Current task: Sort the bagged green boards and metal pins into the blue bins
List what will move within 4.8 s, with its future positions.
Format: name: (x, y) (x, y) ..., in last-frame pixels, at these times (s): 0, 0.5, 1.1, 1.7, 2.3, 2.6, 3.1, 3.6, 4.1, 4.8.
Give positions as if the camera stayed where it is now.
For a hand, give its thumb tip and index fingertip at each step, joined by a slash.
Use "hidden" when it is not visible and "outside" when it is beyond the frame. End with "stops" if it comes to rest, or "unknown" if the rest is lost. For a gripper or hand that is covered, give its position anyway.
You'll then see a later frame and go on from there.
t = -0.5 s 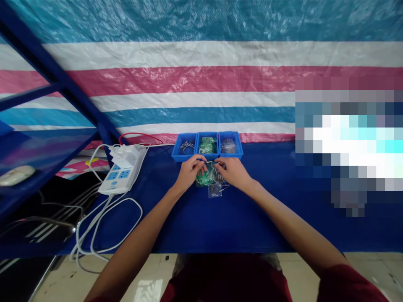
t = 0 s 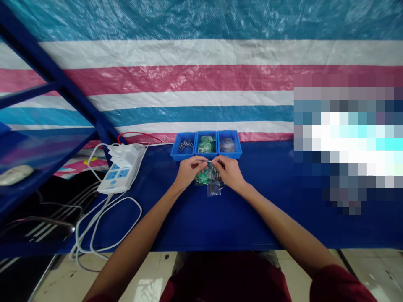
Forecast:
metal pin: (209, 161) (193, 155) (201, 157) (210, 160) hidden hidden hidden hidden hidden hidden
left hand: (207, 163)/(207, 162) (196, 155)/(197, 157) (205, 164)/(206, 166) (207, 163)/(209, 161) (185, 143)/(185, 140) (200, 153)/(202, 152) (204, 161)/(205, 161) (203, 162)/(205, 162) (203, 162)/(206, 162) (209, 166)/(209, 168)
right hand: (213, 162)/(212, 167) (219, 161)/(217, 165) (213, 177)/(211, 168) (215, 160)/(211, 161) (219, 159)/(217, 158) (218, 171)/(220, 167) (215, 176)/(218, 171) (215, 174)/(218, 174) (216, 170)/(217, 172) (214, 165)/(215, 171)

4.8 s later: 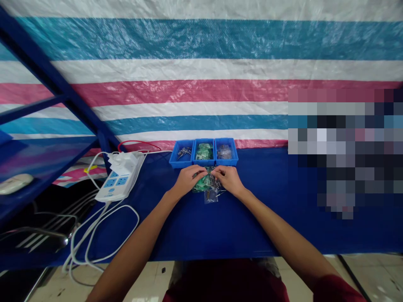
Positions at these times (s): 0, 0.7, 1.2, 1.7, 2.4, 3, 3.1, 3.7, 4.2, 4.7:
metal pin: (210, 172) (206, 169) (206, 167) (207, 169) (207, 168) (200, 162) (199, 160) hidden hidden hidden
left hand: (206, 173)/(206, 174) (202, 169)/(203, 170) (204, 170)/(203, 174) (204, 171)/(205, 173) (204, 169)/(206, 169) (198, 164)/(202, 163) (197, 163)/(202, 161) (183, 153)/(184, 147) (200, 170)/(202, 170) (207, 171)/(207, 172)
right hand: (211, 172)/(213, 178) (209, 170)/(210, 176) (208, 167)/(210, 171) (208, 169)/(211, 176) (208, 169)/(211, 178) (213, 167)/(214, 175) (213, 167)/(213, 175) (214, 167)/(215, 175) (215, 174)/(211, 174) (211, 169)/(208, 170)

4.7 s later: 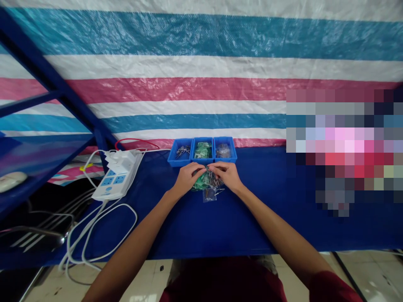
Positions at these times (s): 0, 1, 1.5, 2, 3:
metal pin: (207, 168) (206, 168) (201, 162) (202, 164) (187, 150)
left hand: (206, 170)/(206, 171) (203, 167)/(203, 172) (199, 164)/(202, 164) (199, 165)/(202, 165) (187, 155)/(187, 155)

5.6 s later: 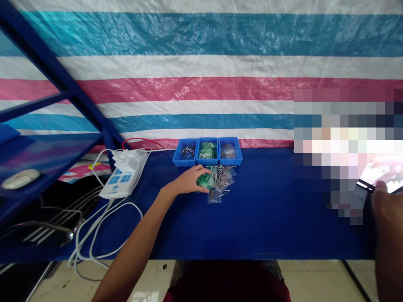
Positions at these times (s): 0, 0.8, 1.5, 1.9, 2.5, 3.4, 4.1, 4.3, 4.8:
bagged green board: (204, 179) (203, 179) (203, 180) (208, 175) (201, 170) (204, 166) (206, 167) stops
smartphone with lit screen: (381, 174) (317, 158) (319, 156) hidden hidden hidden hidden hidden hidden
left hand: (210, 192)/(211, 175) (209, 192)/(211, 176) (206, 192)/(209, 178) (206, 177)/(204, 180) (198, 162)/(199, 163) (202, 161)/(204, 162) (204, 163)/(204, 164) (207, 167)/(205, 168) (205, 167)/(203, 171)
right hand: (382, 173)/(402, 169) (293, 162)/(295, 164) (295, 160)/(296, 161) (238, 165)/(239, 169) (203, 165)/(208, 171) (212, 163)/(207, 163) (216, 169)/(209, 164) (215, 166)/(212, 167) (214, 167)/(211, 162)

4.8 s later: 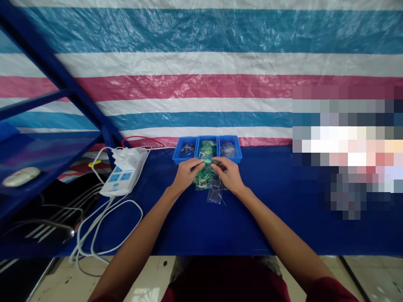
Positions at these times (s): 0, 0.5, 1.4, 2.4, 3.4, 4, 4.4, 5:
bagged green board: (207, 162) (208, 149) stops
left hand: (205, 164)/(203, 169) (209, 156)/(213, 155) (215, 192)/(202, 190) (205, 163)/(204, 166) (206, 163)/(207, 163) (205, 162)/(207, 162) (206, 163)/(209, 164) (206, 163)/(206, 162)
right hand: (213, 164)/(211, 160) (224, 158)/(220, 160) (223, 191)/(224, 190) (211, 161)/(212, 165) (211, 163)/(213, 171) (215, 161)/(214, 168) (217, 161)/(215, 167) (211, 167)/(208, 167)

